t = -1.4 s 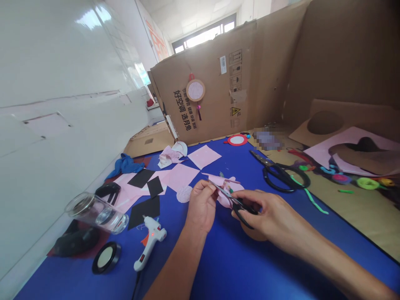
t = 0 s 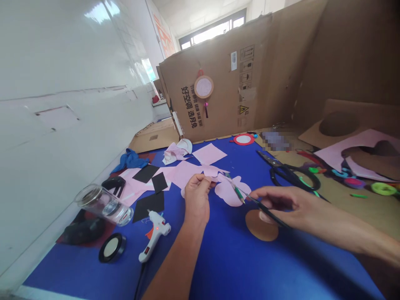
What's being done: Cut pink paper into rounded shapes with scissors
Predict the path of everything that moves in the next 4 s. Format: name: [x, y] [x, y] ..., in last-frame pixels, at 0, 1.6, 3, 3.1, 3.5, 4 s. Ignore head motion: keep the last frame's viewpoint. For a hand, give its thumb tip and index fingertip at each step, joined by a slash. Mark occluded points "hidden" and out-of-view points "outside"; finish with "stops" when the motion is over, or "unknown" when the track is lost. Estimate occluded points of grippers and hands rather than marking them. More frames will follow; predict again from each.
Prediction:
small black-handled scissors: [251, 199] [248, 203] [241, 200] stops
pink paper piece with rounded cuts: [212, 172] [218, 179] [222, 176] stops
left hand: [212, 177]/[209, 179] [216, 177]/[212, 182] [220, 179]/[216, 182] [220, 179]/[216, 183] stops
right hand: [252, 214]/[247, 208] [245, 214]/[239, 205] [241, 210]/[232, 199] [242, 209]/[233, 198] [241, 207]/[233, 203] [242, 207]/[234, 205]

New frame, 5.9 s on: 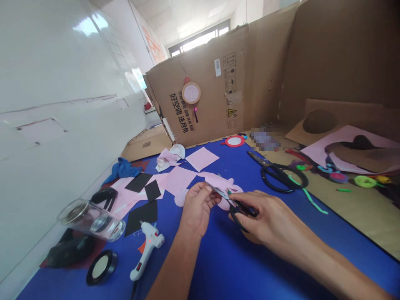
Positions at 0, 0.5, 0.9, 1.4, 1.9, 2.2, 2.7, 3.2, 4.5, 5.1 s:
right hand: [237, 211]/[233, 216] [238, 211]/[230, 210] [240, 212]/[229, 209] [239, 210]/[228, 207] [239, 211]/[228, 206] [239, 212]/[228, 208] [239, 211]/[230, 211] stops

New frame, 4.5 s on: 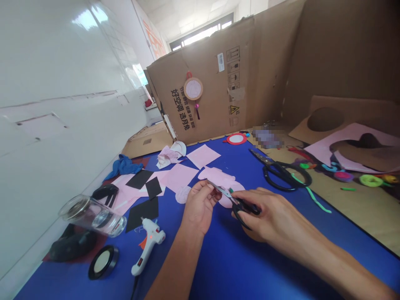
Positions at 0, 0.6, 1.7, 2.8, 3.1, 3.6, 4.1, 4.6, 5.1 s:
pink paper piece with rounded cuts: [214, 177] [214, 177] [215, 177] [212, 184] [212, 183] [213, 183] [213, 185] [212, 184] [214, 181]
left hand: [216, 184]/[211, 187] [217, 184]/[213, 186] [217, 184]/[214, 187] [204, 185]/[202, 185] [206, 184]/[203, 185] [210, 184]/[208, 188] [213, 186]/[210, 190] stops

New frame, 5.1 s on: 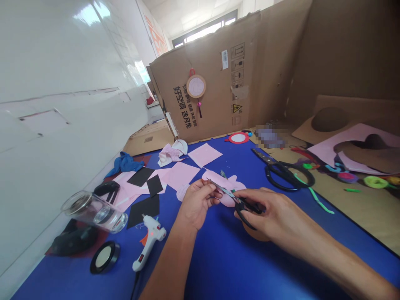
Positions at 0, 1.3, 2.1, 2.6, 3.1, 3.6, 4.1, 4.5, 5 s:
left hand: [218, 185]/[214, 186] [206, 178]/[201, 180] [215, 181]/[210, 183] [220, 182]/[214, 185] [220, 184]/[214, 187] [222, 183]/[214, 185] [219, 182]/[214, 186] stops
right hand: [241, 210]/[230, 201] [234, 216]/[235, 214] [233, 214]/[237, 215] [234, 211]/[232, 209] [237, 211]/[228, 199] [236, 209]/[227, 196] [238, 207]/[226, 194] [240, 207]/[228, 196] [237, 204]/[229, 203]

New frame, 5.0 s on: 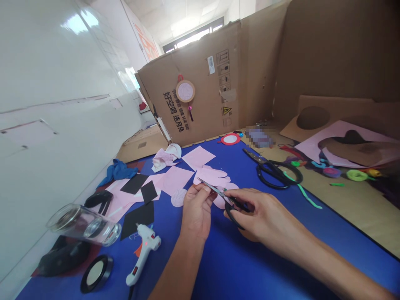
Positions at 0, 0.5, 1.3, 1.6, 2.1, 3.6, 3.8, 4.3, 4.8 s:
left hand: [211, 185]/[206, 190] [211, 185]/[206, 190] [203, 180]/[202, 184] [205, 181]/[201, 186] [207, 186]/[202, 187] [212, 186]/[208, 187] stops
right hand: [228, 208]/[221, 206] [229, 209]/[221, 205] [231, 210]/[220, 202] [232, 209]/[223, 206] [235, 212]/[231, 215] [231, 210]/[219, 197] stops

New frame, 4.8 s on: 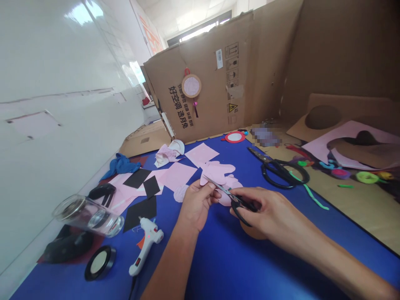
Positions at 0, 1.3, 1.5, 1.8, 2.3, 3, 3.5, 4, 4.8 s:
right hand: [236, 207]/[223, 196] [234, 205]/[223, 196] [233, 206]/[223, 197] [232, 206]/[224, 200] [233, 208]/[224, 202] [233, 208]/[224, 201] [233, 209]/[223, 200] [232, 208]/[223, 203] [232, 209]/[222, 205]

